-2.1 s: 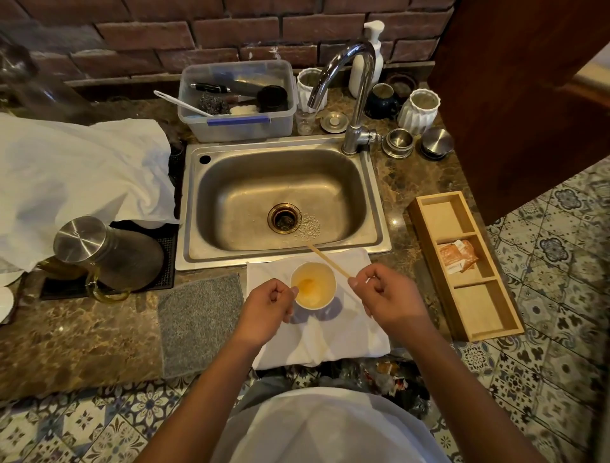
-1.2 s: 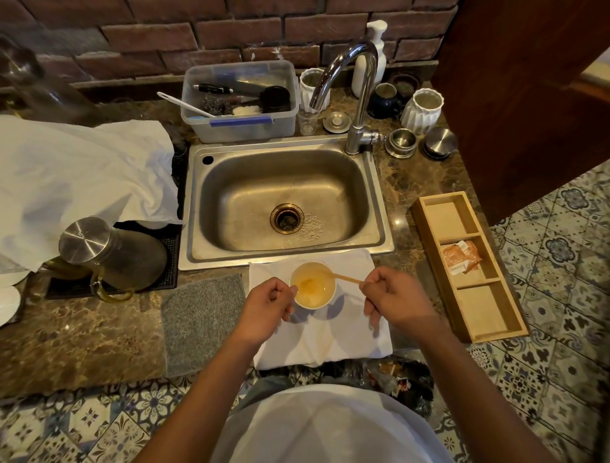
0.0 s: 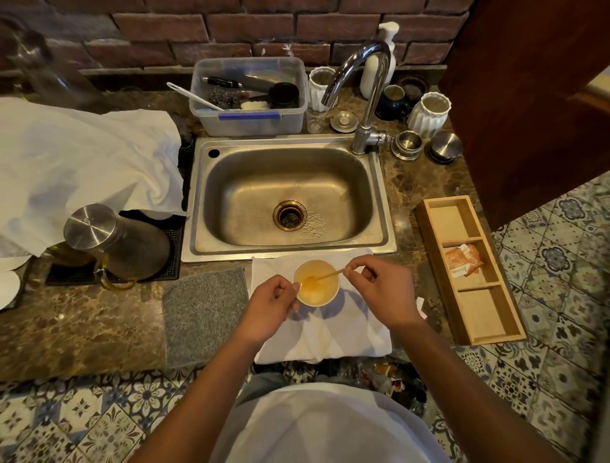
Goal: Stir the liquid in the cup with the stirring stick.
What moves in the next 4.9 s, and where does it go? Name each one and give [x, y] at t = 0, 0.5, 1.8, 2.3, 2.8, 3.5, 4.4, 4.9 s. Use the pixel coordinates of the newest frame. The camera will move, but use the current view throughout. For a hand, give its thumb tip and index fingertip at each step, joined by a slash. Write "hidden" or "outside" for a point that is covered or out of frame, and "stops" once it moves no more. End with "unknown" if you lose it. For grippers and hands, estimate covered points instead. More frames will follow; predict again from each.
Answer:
wooden stirring stick: [331, 274] [322, 277] [314, 289] [320, 289] [321, 281] [322, 282] [322, 285] [320, 295]
right hand: [348, 269]/[347, 267] [326, 271]/[329, 266] [318, 280]/[320, 282] [328, 285]/[330, 288] [329, 271]/[334, 272] [330, 278]/[335, 278] [330, 279]/[334, 281] [328, 285]/[331, 288]

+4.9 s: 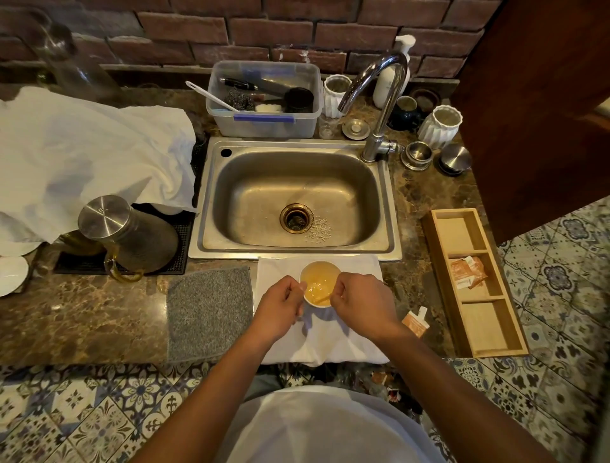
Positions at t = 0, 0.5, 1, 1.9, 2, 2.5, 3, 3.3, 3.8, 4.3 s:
wooden stirring stick: [325, 298] [324, 286] [326, 281] [314, 291] [316, 296] [325, 283] [330, 294] [350, 288] [359, 308] [371, 288]
right hand: [334, 288]/[337, 291] [330, 278]/[333, 280] [334, 274]/[338, 276] [317, 288]/[322, 286] [318, 291]/[323, 289] [326, 279]/[331, 273] [340, 282]/[345, 284] [380, 273]/[381, 280] [385, 324]/[388, 339] [395, 317]/[391, 330]

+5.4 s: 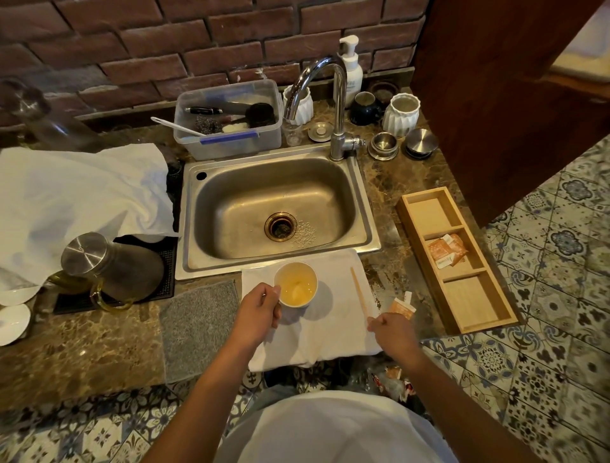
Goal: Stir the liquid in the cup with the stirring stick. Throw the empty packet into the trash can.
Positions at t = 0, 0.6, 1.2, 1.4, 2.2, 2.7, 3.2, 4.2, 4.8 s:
empty orange packet: [402, 309] [402, 309] [399, 313] [399, 314] [395, 313] [395, 313] [394, 314] [404, 291] [404, 344]
torn white packet strip: [408, 298] [408, 298] [408, 298] [408, 298] hidden hidden [406, 302] [451, 293] [475, 403]
left hand: [277, 287]/[275, 306] [277, 286]/[275, 307] [322, 308]/[324, 329] [365, 302]/[355, 317] [400, 312]/[389, 294] [399, 312]/[390, 310] [394, 307]/[386, 310] [398, 284]/[395, 300] [397, 342]/[384, 350]
right hand: [369, 318]/[369, 332] [367, 316]/[370, 334] [405, 323]/[403, 326] [413, 317]/[416, 317] [407, 293]/[415, 293] [410, 296]/[412, 299] [415, 296]/[413, 307] [457, 293]/[453, 295] [478, 406]/[462, 415]

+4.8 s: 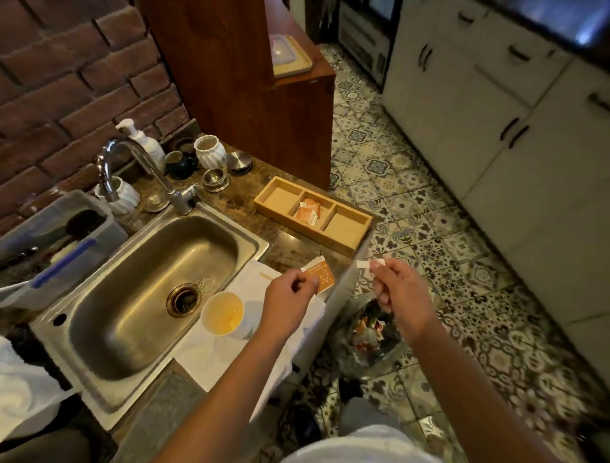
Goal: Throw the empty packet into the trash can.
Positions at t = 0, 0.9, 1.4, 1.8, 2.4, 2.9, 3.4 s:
empty orange packet: [319, 275] [426, 294] [394, 300] [375, 311] [370, 319] [365, 319] [375, 310]
torn white packet strip: [369, 263] [475, 287] [437, 305] [405, 317] [387, 326] hidden hidden
left hand: [314, 277]/[312, 290] [426, 295]/[424, 305] [392, 302]/[390, 308] [373, 310]/[371, 313] [367, 322]/[368, 326] [365, 321]/[362, 327] [371, 307]/[371, 314]
right hand: [373, 264]/[371, 277] [476, 289]/[472, 296] [440, 307]/[440, 312] [408, 319]/[405, 324] [387, 334]/[388, 331] [378, 327]/[380, 338] [392, 319]/[387, 323]

